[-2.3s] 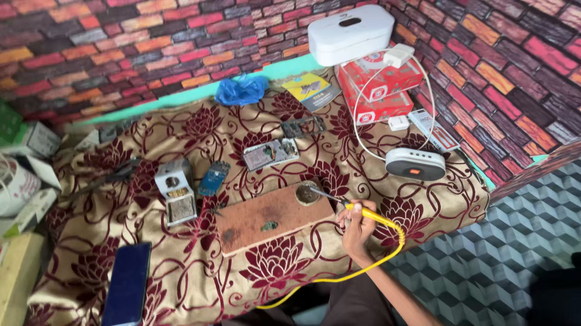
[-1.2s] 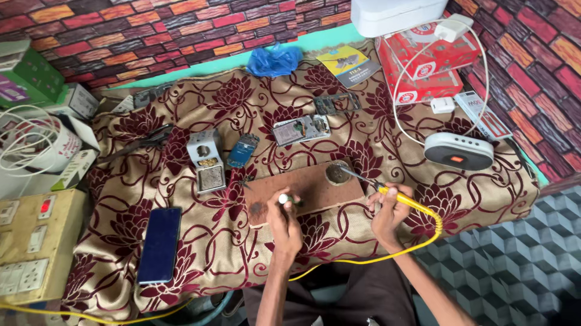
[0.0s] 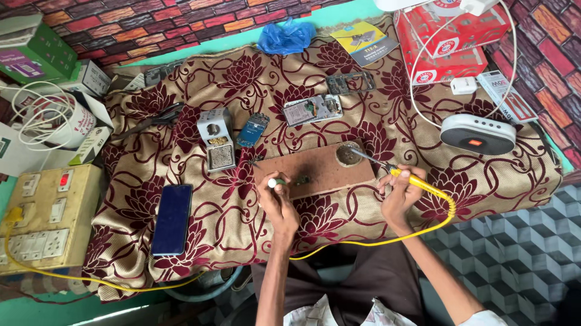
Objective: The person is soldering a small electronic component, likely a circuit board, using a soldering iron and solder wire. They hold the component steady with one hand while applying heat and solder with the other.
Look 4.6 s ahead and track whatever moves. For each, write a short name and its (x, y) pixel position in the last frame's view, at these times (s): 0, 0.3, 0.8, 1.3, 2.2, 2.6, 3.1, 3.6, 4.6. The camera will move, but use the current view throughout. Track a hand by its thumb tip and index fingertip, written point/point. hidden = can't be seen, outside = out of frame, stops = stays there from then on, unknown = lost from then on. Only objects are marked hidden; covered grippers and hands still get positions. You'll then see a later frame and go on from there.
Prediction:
yellow soldering iron: (397, 172) (397, 172) (397, 173) (396, 173) (392, 173) (393, 172) (371, 178) (359, 187) (367, 188)
green screwdriver with white cap: (280, 182) (276, 183) (277, 183) (279, 184) (277, 181) (277, 181) (282, 180) (295, 184) (281, 184)
left hand: (278, 184)/(279, 173) (274, 185)/(276, 174) (273, 186)/(274, 176) (276, 187)/(276, 176) (275, 183)/(266, 165) (274, 183)/(266, 166) (280, 181)/(276, 164) (288, 187)/(289, 172) (280, 185)/(271, 172)
right hand: (406, 172)/(401, 169) (406, 172)/(401, 168) (407, 174)/(401, 170) (405, 174)/(399, 170) (399, 173)/(396, 167) (397, 178)/(398, 169) (382, 180)/(374, 175) (368, 183)/(362, 182) (378, 181)/(371, 186)

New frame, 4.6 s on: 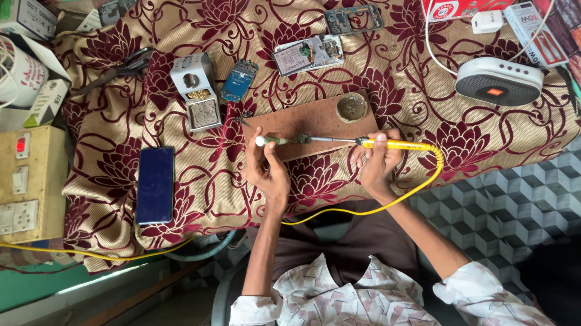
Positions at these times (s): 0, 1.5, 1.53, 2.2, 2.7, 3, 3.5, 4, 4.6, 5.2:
yellow soldering iron: (368, 143) (370, 143) (369, 143) (374, 145) (374, 143) (374, 145) (360, 142) (345, 129) (406, 128) (390, 129)
right hand: (381, 136)/(372, 140) (382, 135)/(374, 142) (382, 135)/(374, 142) (387, 134)/(378, 140) (388, 134)/(380, 141) (389, 134)/(383, 141) (367, 131)/(368, 139) (335, 120)/(346, 136) (418, 130)/(416, 124) (392, 131)/(396, 125)

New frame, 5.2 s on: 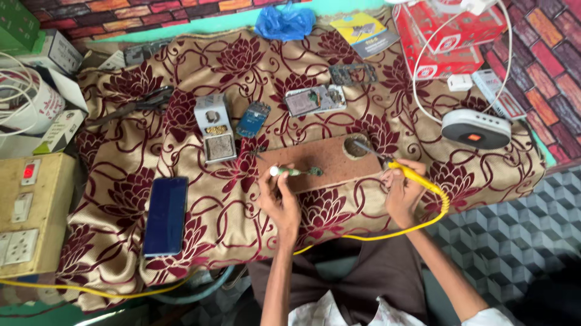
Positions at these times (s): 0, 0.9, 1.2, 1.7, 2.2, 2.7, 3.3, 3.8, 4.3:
yellow soldering iron: (394, 166) (382, 168) (379, 177) (375, 176) (373, 178) (375, 177) (375, 174) (351, 146) (342, 142)
green screwdriver with white cap: (287, 171) (287, 171) (286, 173) (290, 172) (294, 175) (293, 175) (296, 177) (299, 177) (293, 174)
left hand: (282, 173)/(277, 165) (283, 173)/(278, 168) (282, 174)/(276, 170) (289, 174)/(279, 167) (292, 175)/(282, 166) (294, 175)/(281, 164) (296, 178)/(282, 165) (300, 178)/(286, 165) (291, 177)/(294, 171)
right hand: (397, 167)/(399, 162) (392, 165)/(383, 168) (389, 174)/(381, 174) (384, 176)/(378, 172) (380, 174)/(373, 173) (384, 173)/(377, 175) (381, 167)/(378, 173) (339, 142)/(349, 149) (331, 144)/(339, 146)

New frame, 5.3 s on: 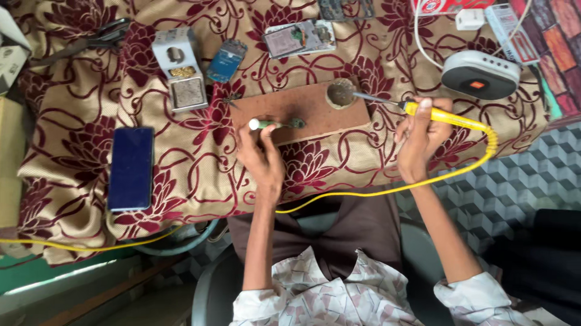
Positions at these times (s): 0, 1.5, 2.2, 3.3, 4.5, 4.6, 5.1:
yellow soldering iron: (411, 108) (365, 130) (360, 126) (366, 127) (369, 124) stops
green screwdriver with white cap: (267, 124) (277, 127) (277, 131) (272, 118) (264, 120) (262, 118) (266, 122)
left hand: (266, 125)/(266, 121) (277, 126)/(271, 124) (280, 131)/(269, 128) (271, 119)/(271, 114) (261, 121)/(261, 114) (257, 118)/(258, 111) (263, 124)/(264, 118)
right hand: (427, 103)/(418, 106) (374, 123)/(367, 124) (370, 123)/(365, 125) (378, 122)/(369, 127) (382, 118)/(370, 122) stops

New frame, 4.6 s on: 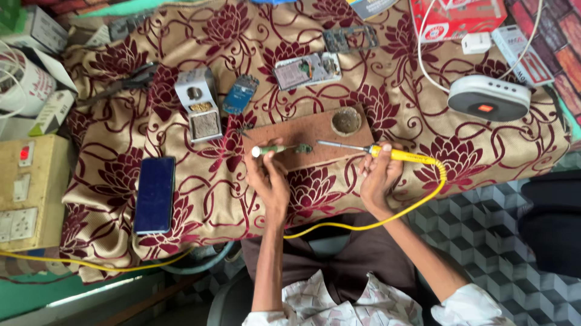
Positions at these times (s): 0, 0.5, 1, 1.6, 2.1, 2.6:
left hand: (266, 150)/(267, 143) (272, 155)/(272, 150) (277, 155)/(278, 149) (265, 150)/(268, 143) (256, 149)/(258, 141) (274, 144)/(277, 136)

